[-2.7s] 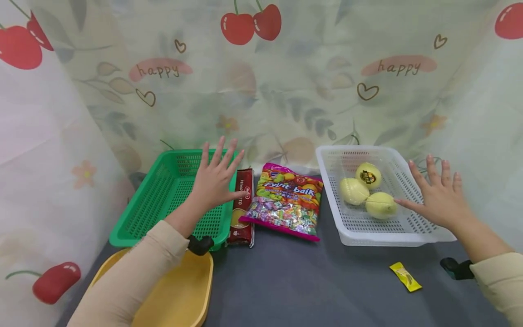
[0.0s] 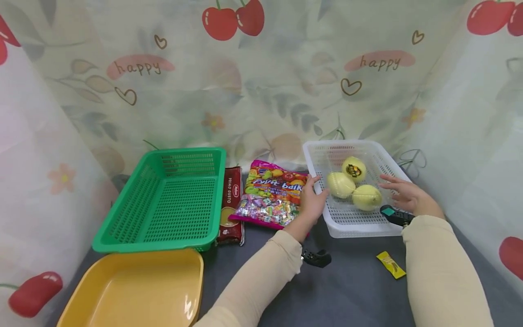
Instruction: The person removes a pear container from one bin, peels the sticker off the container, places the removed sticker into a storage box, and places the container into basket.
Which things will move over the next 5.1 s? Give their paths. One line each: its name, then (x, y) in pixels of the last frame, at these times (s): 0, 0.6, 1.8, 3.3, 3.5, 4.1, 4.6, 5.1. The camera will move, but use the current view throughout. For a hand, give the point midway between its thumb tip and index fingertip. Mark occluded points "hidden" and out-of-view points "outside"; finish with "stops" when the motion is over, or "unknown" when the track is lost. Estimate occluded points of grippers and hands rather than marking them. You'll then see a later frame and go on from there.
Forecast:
clear plastic container of pears: (353, 181) (353, 181) (349, 182) (350, 179) (351, 178) (355, 173) (357, 172) (340, 184)
black and yellow fruit sticker: (354, 170) (354, 170) (354, 170) (349, 169) (351, 168) (357, 161) (357, 158) (339, 169)
left hand: (322, 182) (323, 184) (324, 186) (324, 186) (323, 186) (318, 176) (307, 160) (294, 145)
right hand: (376, 178) (375, 182) (365, 195) (372, 189) (375, 190) (382, 185) (391, 185) (382, 193)

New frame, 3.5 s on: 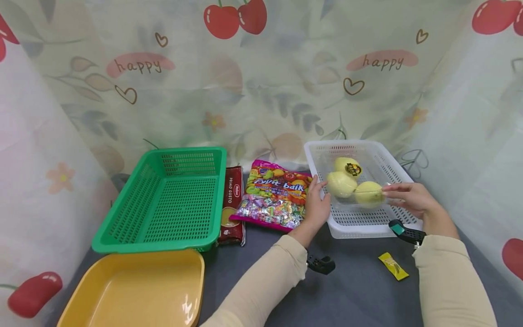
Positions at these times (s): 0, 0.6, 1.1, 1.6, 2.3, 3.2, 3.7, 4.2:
clear plastic container of pears: (353, 179) (357, 173) (359, 173) (342, 184) (325, 196) (303, 199) (293, 209) (287, 226)
black and yellow fruit sticker: (353, 169) (360, 161) (359, 158) (341, 169) (325, 179) (298, 181) (291, 193) (285, 211)
left hand: (325, 187) (320, 176) (309, 160) (296, 145) (290, 154) (258, 167) (245, 179) (237, 205)
right hand: (377, 190) (385, 186) (394, 186) (384, 194) (374, 205) (352, 186) (343, 191) (332, 195)

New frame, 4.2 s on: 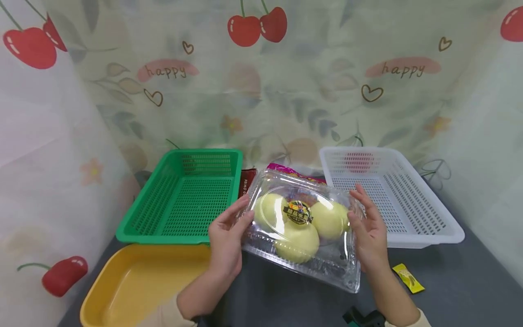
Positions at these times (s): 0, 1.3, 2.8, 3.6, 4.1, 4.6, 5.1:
clear plastic container of pears: (300, 228) (290, 255) (290, 271) stops
black and yellow fruit sticker: (298, 213) (288, 245) (287, 260) stops
left hand: (251, 204) (244, 249) (250, 271) stops
right hand: (346, 199) (327, 247) (321, 264) (320, 264) (321, 263) (321, 258) (313, 245)

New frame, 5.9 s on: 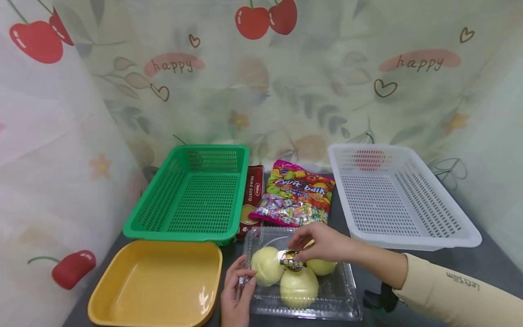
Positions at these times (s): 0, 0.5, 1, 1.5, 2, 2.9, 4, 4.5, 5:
black and yellow fruit sticker: (293, 261) (293, 261) (292, 260) (293, 261) (293, 262) (294, 261) (296, 247) stops
right hand: (291, 251) (292, 250) (294, 248) (295, 250) (296, 251) (296, 249) (298, 234) stops

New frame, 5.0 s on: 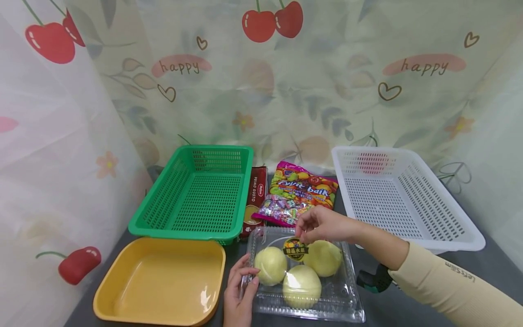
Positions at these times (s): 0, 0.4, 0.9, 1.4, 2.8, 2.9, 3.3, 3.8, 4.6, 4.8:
black and yellow fruit sticker: (295, 249) (295, 249) (293, 248) (293, 246) (236, 246) (233, 245) (221, 242) (211, 241) (198, 246) (196, 249)
left hand: (259, 267) (259, 268) (259, 267) (240, 265) (110, 250) (108, 250) (116, 252) (122, 253) (120, 258) (120, 258)
right hand: (298, 236) (298, 235) (296, 235) (295, 233) (243, 232) (240, 231) (228, 228) (219, 227) (206, 233) (204, 235)

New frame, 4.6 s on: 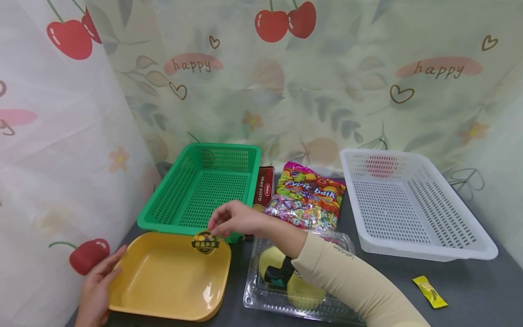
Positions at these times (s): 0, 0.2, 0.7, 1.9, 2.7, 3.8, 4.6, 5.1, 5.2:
black and yellow fruit sticker: (205, 243) (203, 245) (195, 249) (209, 282) (209, 282) (209, 282) (209, 282) hidden hidden
left hand: (129, 251) (128, 251) (129, 251) (128, 251) (129, 251) (121, 242) (191, 248) (223, 253) (228, 253)
right hand: (213, 230) (211, 232) (203, 237) (200, 244) (225, 243) (278, 244) (317, 253) (343, 260) (347, 261)

